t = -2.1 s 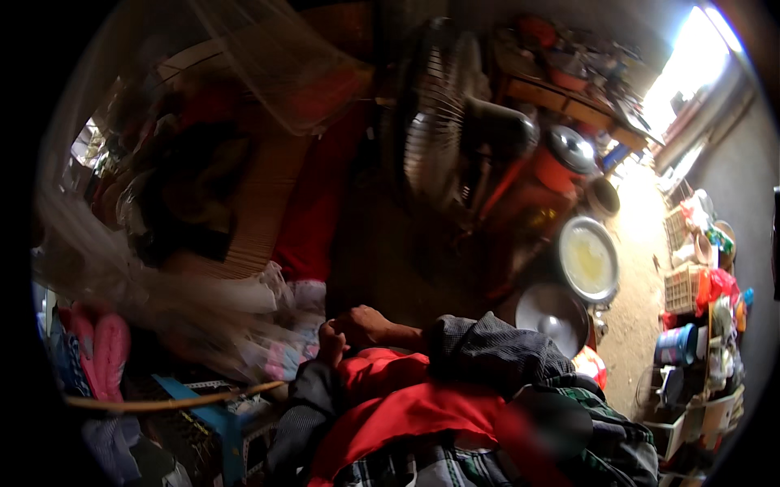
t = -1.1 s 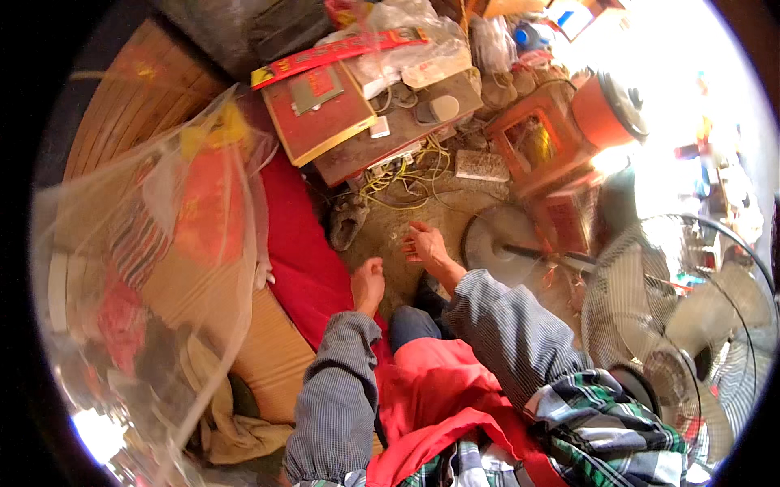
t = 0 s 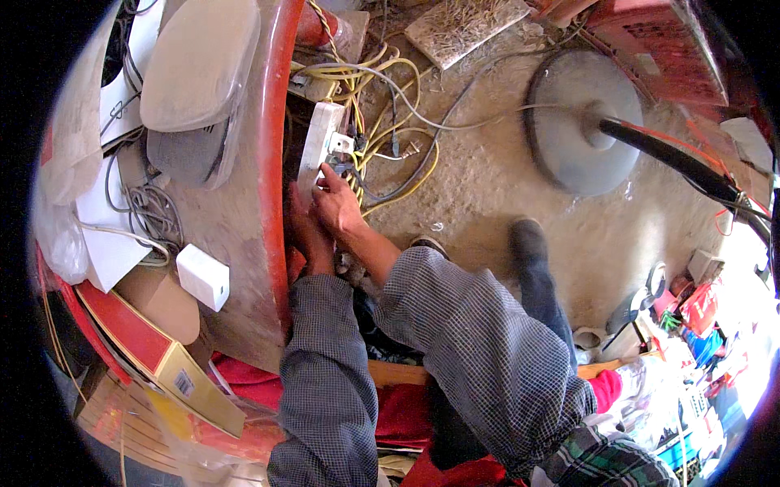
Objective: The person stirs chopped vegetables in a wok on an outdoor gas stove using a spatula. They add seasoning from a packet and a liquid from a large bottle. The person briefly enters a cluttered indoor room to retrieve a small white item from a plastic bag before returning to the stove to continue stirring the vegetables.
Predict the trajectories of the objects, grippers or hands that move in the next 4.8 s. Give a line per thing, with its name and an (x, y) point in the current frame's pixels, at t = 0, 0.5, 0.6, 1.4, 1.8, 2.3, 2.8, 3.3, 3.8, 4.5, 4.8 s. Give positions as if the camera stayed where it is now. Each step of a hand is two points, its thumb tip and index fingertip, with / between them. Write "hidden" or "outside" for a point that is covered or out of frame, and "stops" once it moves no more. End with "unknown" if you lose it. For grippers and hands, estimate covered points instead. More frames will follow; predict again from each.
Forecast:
left hand: (293, 186)/(308, 176) (300, 187)/(310, 178) (298, 187)/(309, 178) (449, 354)/(430, 320) (436, 416)/(428, 388) (517, 437)/(504, 417) (582, 445)/(570, 435) (704, 370)/(698, 363) unknown
right hand: (317, 191)/(325, 164) (316, 193)/(319, 170) (316, 193)/(319, 169) (482, 422)/(484, 403) outside/(552, 459) (625, 471)/(627, 448) (707, 428)/(704, 412) unknown

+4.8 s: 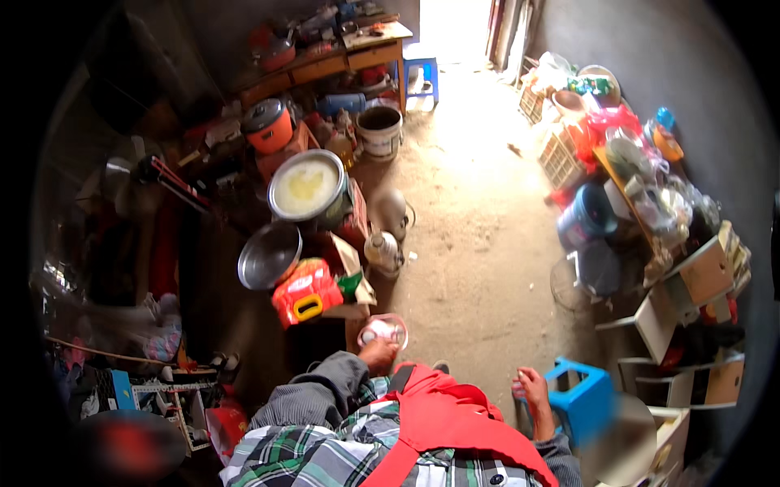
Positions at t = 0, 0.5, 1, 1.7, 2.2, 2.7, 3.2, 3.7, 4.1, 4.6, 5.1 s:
left hand: (399, 347)/(396, 356) (443, 226)/(434, 236) (429, 181)/(432, 186) (425, 50)/(426, 53) (372, 44)/(361, 46) (362, 48)/(356, 47) (344, 50)/(337, 50) (353, 44)/(344, 42) (355, 38)/(349, 36) (353, 35)/(347, 35) (405, 18)/(404, 19)
right hand: (522, 374)/(520, 371) (564, 299)/(563, 302) (510, 98)/(507, 101) (498, 63)/(498, 66) (439, 38)/(439, 41) (422, 35)/(422, 38) (387, 28)/(384, 30) (372, 20)/(367, 15) (377, 22)/(371, 20) (407, 17)/(404, 13) (447, 33)/(449, 35)

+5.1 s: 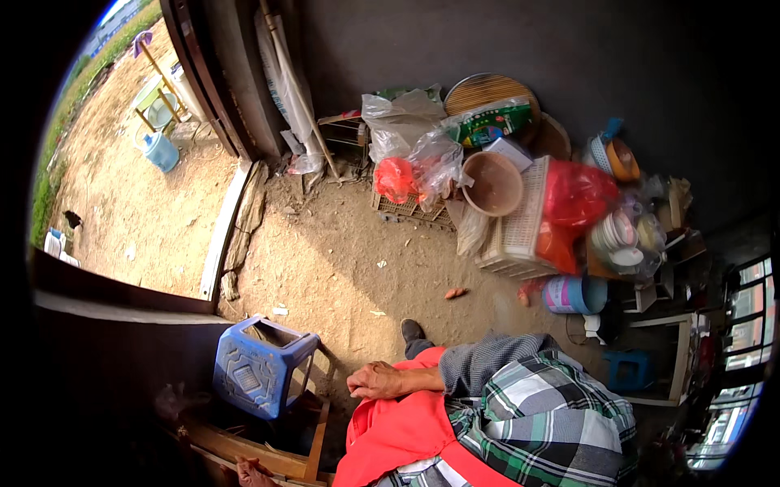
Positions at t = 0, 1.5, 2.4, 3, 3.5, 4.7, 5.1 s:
translucent pink plastic bag: hidden (636, 192) (610, 191) (614, 184) (612, 187) (600, 197) (597, 193)
left hand: (245, 457)/(242, 453) (616, 193)/(619, 190) (593, 198)/(591, 194) (591, 177)/(591, 175) (599, 179)/(602, 175) (589, 203)/(589, 204) (591, 197)/(590, 198)
right hand: (355, 395)/(358, 389) (627, 207)/(625, 206) (605, 202)/(602, 200) (614, 187)/(615, 184) (598, 189)/(595, 188) (588, 195)/(585, 193) (590, 195)/(587, 195)

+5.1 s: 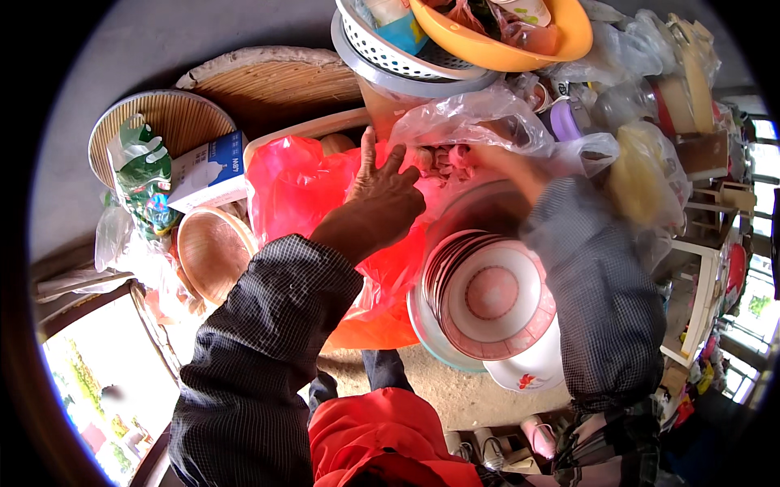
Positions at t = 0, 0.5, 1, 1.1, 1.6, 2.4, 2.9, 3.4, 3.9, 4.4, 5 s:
translucent pink plastic bag: (469, 140) (471, 136) (492, 168) stops
white garlic bulb: hidden hidden (274, 375) (231, 402) (179, 467) (179, 479) (175, 476) (177, 478) (177, 468) (178, 462) (172, 458)
left hand: (408, 213)/(407, 213) (416, 206)/(426, 186) (294, 399)/(253, 367) (251, 424)/(216, 395) (186, 476)/(182, 462) (182, 482)/(178, 473) (177, 481)/(177, 475) (180, 481)/(179, 475) (179, 466)/(182, 462) (186, 464)/(179, 458) (178, 469)/(173, 462)
right hand: (443, 160)/(438, 155) (453, 158)/(448, 150) (285, 382)/(269, 310) (240, 402)/(225, 354) (171, 467)/(165, 450) (173, 480)/(170, 469) (164, 472)/(166, 464) (171, 481)/(172, 472) (172, 474)/(168, 466) (166, 462)/(170, 456) (152, 440)/(162, 445)

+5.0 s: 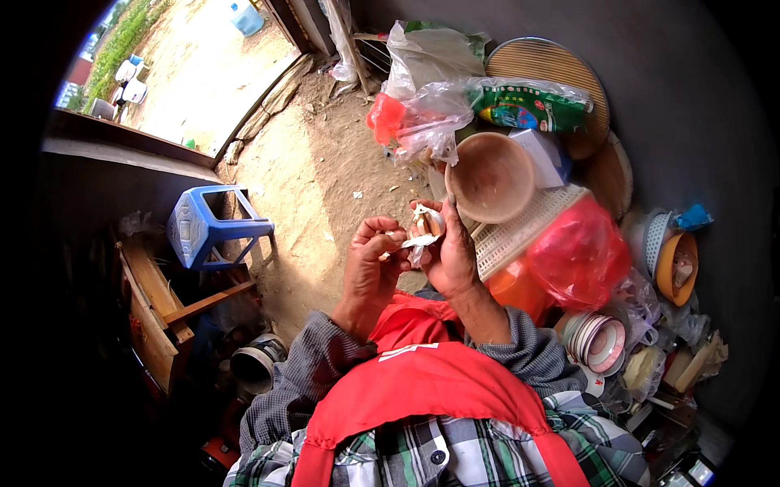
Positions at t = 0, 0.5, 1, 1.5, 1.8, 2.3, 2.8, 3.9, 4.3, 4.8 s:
translucent pink plastic bag: (634, 302) (634, 302) (634, 302) (634, 302) (634, 302) (634, 302) (634, 302) (634, 302) (640, 297) (663, 281)
white garlic bulb: (425, 226) (411, 226) (371, 230) (340, 227) (330, 234) (345, 234) (368, 238) (526, 261) (620, 286) hidden
garlic cloves: hidden hidden hidden hidden hidden hidden hidden (383, 202) (444, 226) (463, 186)
left hand: (396, 237)/(390, 223) (405, 231)/(401, 226) (365, 240)/(368, 235) (333, 239)/(337, 240) (327, 238)/(326, 247) (343, 239)/(341, 247) (367, 241)/(363, 251) (380, 190)/(393, 196) (441, 219)/(447, 230) (451, 187)/(460, 186)
right hand: (455, 199)/(420, 205) (440, 198)/(403, 205) (376, 224)/(370, 217) (347, 228)/(342, 212) (330, 241)/(333, 217) (347, 237)/(349, 221) (373, 238)/(373, 223) (532, 252)/(530, 250) (622, 287)/(621, 292) (544, 212)/(521, 199)

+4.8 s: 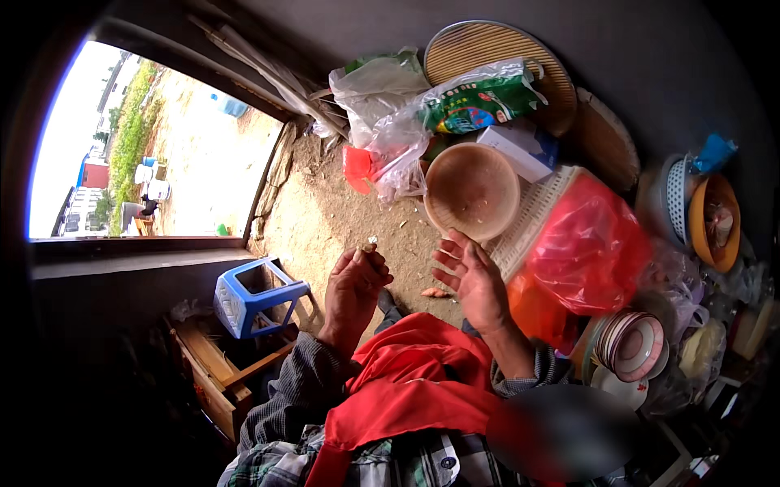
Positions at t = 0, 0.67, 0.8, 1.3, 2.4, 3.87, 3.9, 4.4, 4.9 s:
garlic cloves: (370, 246) (189, 235) (182, 221) (172, 155) (136, 180) (139, 250) (140, 251) hidden hidden
left hand: (357, 252)/(369, 247) (183, 225)/(183, 221) (175, 213)/(176, 210) (157, 164)/(158, 165) (134, 186)/(134, 180) (134, 271)/(136, 268) (136, 273)/(138, 270) (140, 268)/(141, 268) (144, 267)/(148, 267)
right hand: (471, 244)/(450, 232) (187, 218)/(186, 219) (180, 209)/(180, 211) (172, 146)/(170, 151) (128, 172)/(129, 175) (138, 252)/(138, 252) (139, 252)/(139, 252) (143, 253)/(143, 253) (145, 251)/(145, 252)

